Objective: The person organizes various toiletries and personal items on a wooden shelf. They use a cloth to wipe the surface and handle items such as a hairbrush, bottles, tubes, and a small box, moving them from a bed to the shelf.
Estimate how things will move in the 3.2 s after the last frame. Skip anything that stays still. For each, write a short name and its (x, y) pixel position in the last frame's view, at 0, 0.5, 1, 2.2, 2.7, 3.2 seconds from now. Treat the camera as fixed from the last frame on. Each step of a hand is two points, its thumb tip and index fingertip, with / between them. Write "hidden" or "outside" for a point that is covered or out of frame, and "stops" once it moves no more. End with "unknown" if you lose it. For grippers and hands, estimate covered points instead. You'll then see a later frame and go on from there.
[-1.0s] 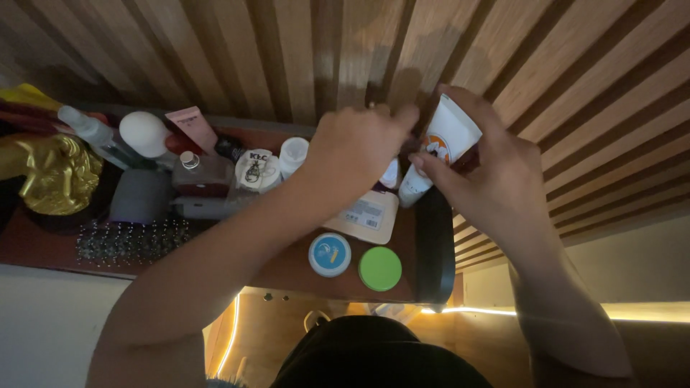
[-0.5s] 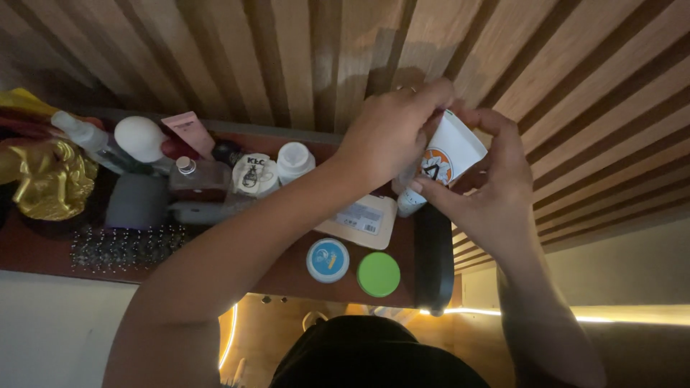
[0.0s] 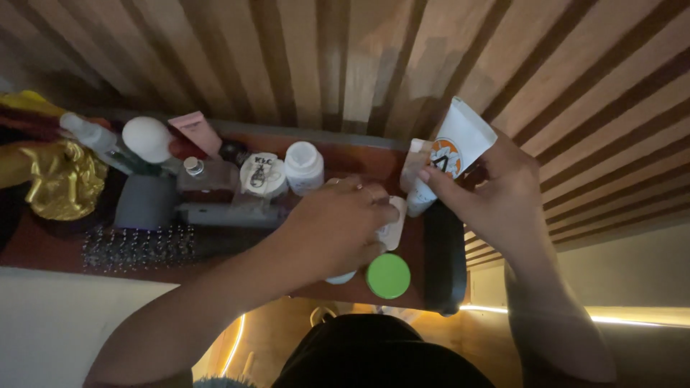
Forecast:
white tube with orange logo: (450, 154) (456, 158) (454, 167) (455, 176) stops
flat white rectangular box: (388, 224) (387, 208) (384, 203) (358, 204) stops
white jar with blue lid label: (341, 275) (341, 275) (341, 275) (331, 223) (337, 206) (344, 188)
green-lidded jar: (388, 276) (388, 276) (388, 276) (363, 224) (374, 212) (386, 200)
left hand: (375, 241)/(386, 220) (363, 224)/(375, 204) (362, 221)/(373, 198) (314, 227)/(330, 201) (332, 202)/(339, 184) (341, 295)/(353, 249)
right hand: (426, 172)/(447, 136) (428, 177)/(452, 144) (428, 197)/(457, 146) (371, 254)/(380, 228) (395, 223)/(389, 208) (433, 307)/(432, 264)

